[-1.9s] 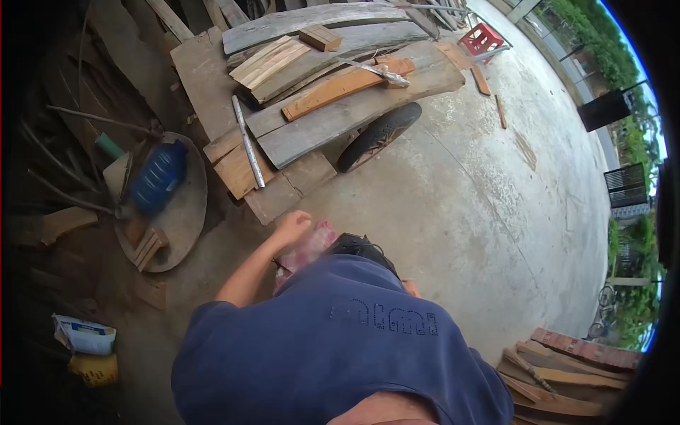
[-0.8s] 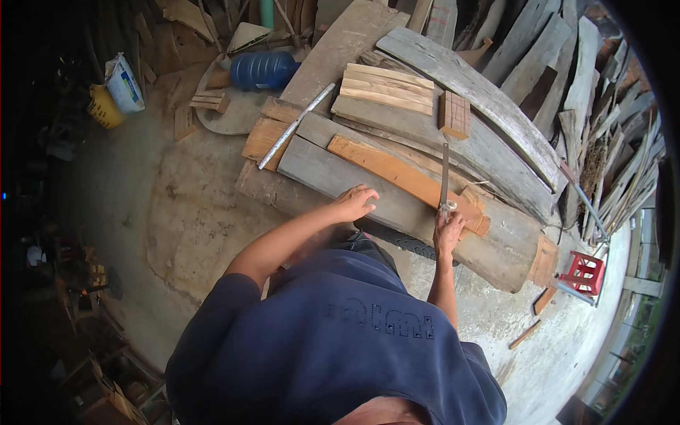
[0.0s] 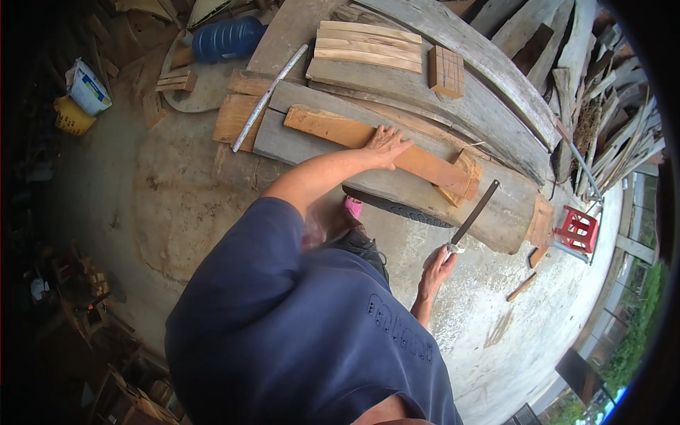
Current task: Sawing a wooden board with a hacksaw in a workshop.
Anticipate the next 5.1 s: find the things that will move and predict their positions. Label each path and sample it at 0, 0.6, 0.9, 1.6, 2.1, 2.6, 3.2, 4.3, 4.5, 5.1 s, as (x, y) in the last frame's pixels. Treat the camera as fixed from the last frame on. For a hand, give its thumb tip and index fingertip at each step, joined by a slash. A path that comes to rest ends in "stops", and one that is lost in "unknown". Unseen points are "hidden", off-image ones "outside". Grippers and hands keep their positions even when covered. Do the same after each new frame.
hacksaw blade with cloth-wrapped handle: (472, 218) (408, 171) (381, 169) (376, 174) (374, 185) (378, 169) (382, 160) (395, 156) (391, 173) (403, 153)
long orange-brown wooden board: (380, 142) (300, 132) (304, 132) (307, 137) (304, 138) (303, 138) (297, 137) (303, 130) (304, 131) (311, 128)
left hand: (390, 168)/(409, 142) (295, 150)/(313, 119) (334, 160)/(347, 129) (379, 151)/(377, 146) (379, 151)/(375, 147) (379, 153)/(375, 148) (379, 151)/(374, 146) (391, 156)/(386, 151) (392, 158)/(386, 154) (398, 156)/(393, 153)
right hand: (444, 248)/(441, 250) (385, 207)/(391, 211) (364, 206)/(372, 210) (358, 215)/(363, 216) (358, 222)/(363, 225) (363, 209)/(367, 212) (367, 197)/(370, 201) (379, 193)/(386, 194) (375, 208)/(381, 207) (385, 185)/(391, 190)

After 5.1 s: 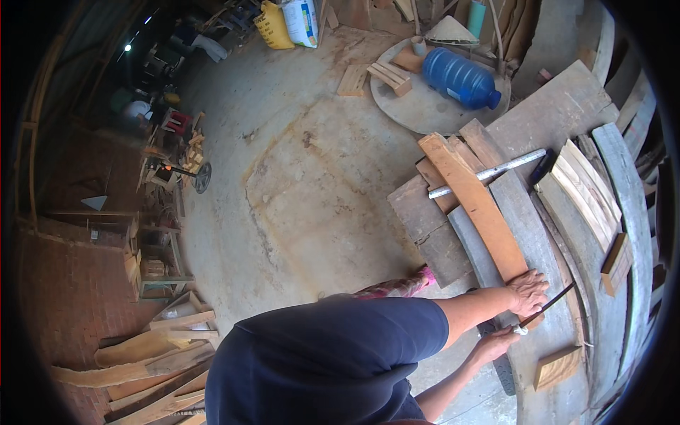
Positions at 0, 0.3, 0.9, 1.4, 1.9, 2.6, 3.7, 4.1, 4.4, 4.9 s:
hacksaw blade with cloth-wrapped handle: (543, 309) (529, 307) (524, 306) (525, 304) (538, 300) (540, 297) (525, 303) (527, 302) (525, 303) (535, 300)
long orange-brown wooden board: (491, 225) (487, 227) (497, 239) stops
left hand: (539, 311)/(537, 304) (533, 299)/(531, 294) (532, 296)/(532, 290) (531, 294)/(531, 286) (537, 273)/(531, 265) stops
right hand: (510, 327)/(510, 333) (493, 325)/(495, 331) (488, 328)/(488, 335) (489, 326)/(490, 332) (500, 321)/(497, 327) (503, 320)/(499, 328) (488, 326)/(484, 333) (489, 324)/(486, 333) (489, 324)/(487, 332) (498, 322)/(495, 330)

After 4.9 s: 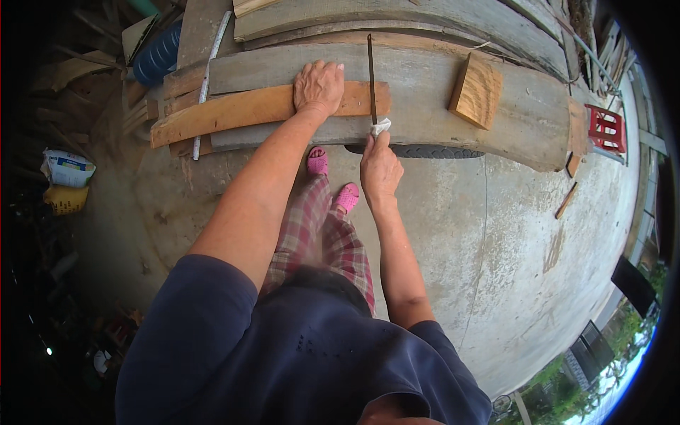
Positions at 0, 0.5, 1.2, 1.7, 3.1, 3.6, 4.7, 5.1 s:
long orange-brown wooden board: (269, 104) (268, 106) (267, 105) (250, 109) (250, 109) (265, 103) stops
right hand: (370, 140)/(379, 147) (369, 146)/(378, 152) (374, 130)/(383, 136) (371, 125)/(381, 129) (372, 120)/(385, 122) (377, 131)/(386, 134) (371, 143)/(379, 146) (367, 145)/(376, 150)

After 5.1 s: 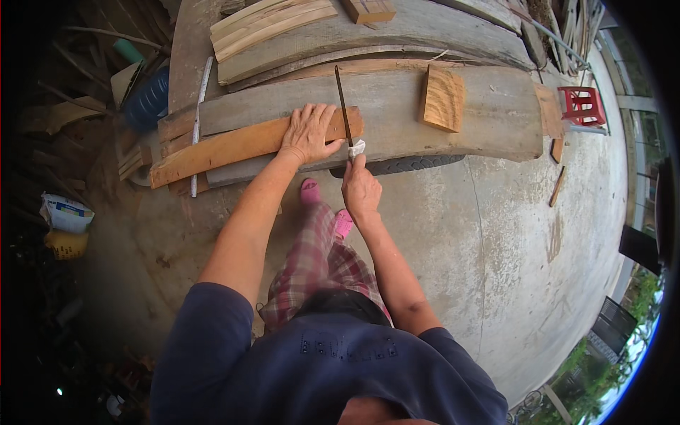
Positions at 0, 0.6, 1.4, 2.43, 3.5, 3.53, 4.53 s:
hacksaw blade with cloth-wrapped handle: (344, 110) (345, 126) (346, 125) (360, 174) (500, 168) (503, 168) (489, 139)
thick golden wooden block: (442, 99) (442, 99) (442, 99) (442, 99) (427, 95) (428, 96) (370, 66)
left hand: (337, 142)/(333, 106) (336, 144)/(330, 108) (337, 144)/(331, 109) (339, 145)/(333, 108) (446, 125)/(429, 84) (445, 126)/(429, 83) (383, 65)/(354, 55)
right hand: (349, 166)/(358, 170) (350, 180)/(360, 183) (350, 179)/(361, 183) (369, 228)/(378, 230) (490, 210)/(491, 213) (494, 208)/(494, 212) (486, 182)/(486, 187)

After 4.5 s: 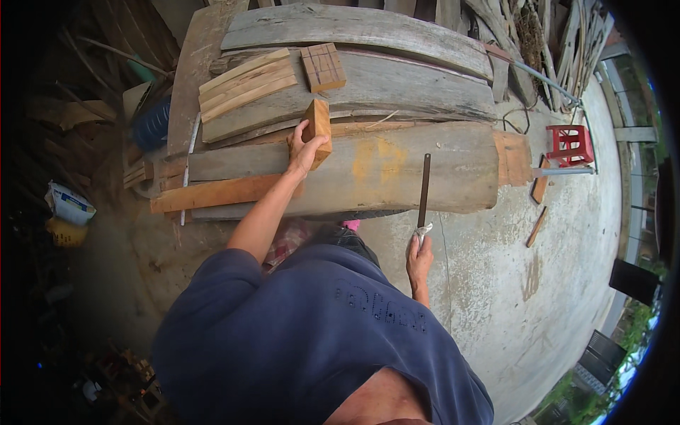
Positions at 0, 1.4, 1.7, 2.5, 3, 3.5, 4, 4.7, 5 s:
hacksaw blade with cloth-wrapped handle: (424, 195) (419, 203) (396, 193) (333, 215) (319, 192) (314, 196) (323, 172) (319, 183) (313, 199)
long orange-brown wooden board: (226, 191) (226, 191) (226, 191) (241, 169) (249, 171) stops
thick golden wooden block: (318, 133) (358, 81) stops
left hand: (323, 136)/(306, 122) (349, 101)/(343, 101) (296, 177)/(283, 151) (296, 196)/(313, 171) (311, 164)/(305, 163) (305, 163)/(299, 166) (313, 160)/(304, 162) stops
right hand: (415, 236)/(417, 239) (415, 244)/(418, 246) (395, 236)/(398, 238) (321, 254)/(324, 258) (307, 233)/(313, 236) (302, 232)/(309, 236) (308, 212)/(314, 215) (304, 225)/(311, 229) (301, 234)/(307, 237)

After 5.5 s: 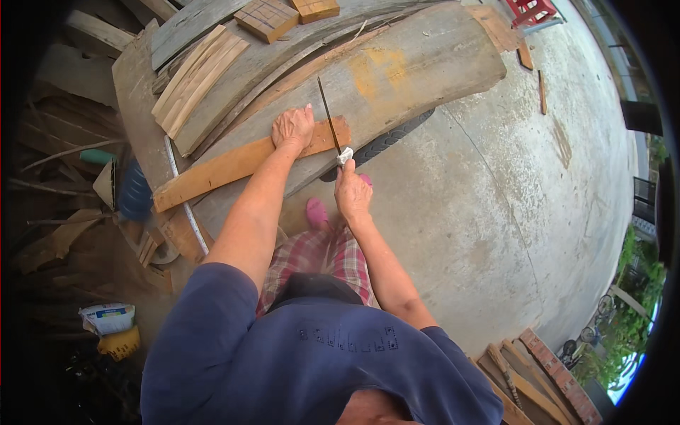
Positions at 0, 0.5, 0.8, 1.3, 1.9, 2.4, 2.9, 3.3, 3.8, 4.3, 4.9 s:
hacksaw blade with cloth-wrapped handle: (330, 121) (339, 128) (338, 121) (339, 142) (339, 127) (343, 141) (339, 145) (344, 153) (416, 216) (379, 195) (391, 174)
long orange-brown wooden board: (251, 158) (244, 163) (245, 161) (246, 162) (247, 160) (246, 160) (245, 163) (248, 161) (245, 161) (243, 157) (231, 166)
left hand: (310, 107)/(303, 119) (315, 107)/(310, 121) (317, 105)/(312, 119) (312, 107)/(306, 119) (314, 107)/(308, 119) (315, 106)/(309, 117) (309, 108)/(303, 120) (311, 107)/(305, 119) (307, 127)/(301, 124) (281, 158)/(266, 132) (256, 156)/(252, 133)
right hand: (342, 177)/(351, 177) (348, 180)/(358, 181) (347, 170)/(357, 172) (346, 189)/(357, 189) (347, 182)/(356, 181) (352, 191)/(363, 190) (346, 190)/(355, 190) (353, 201)/(362, 201) (405, 255)/(411, 255) (378, 232)/(385, 230) (390, 218)/(398, 218)

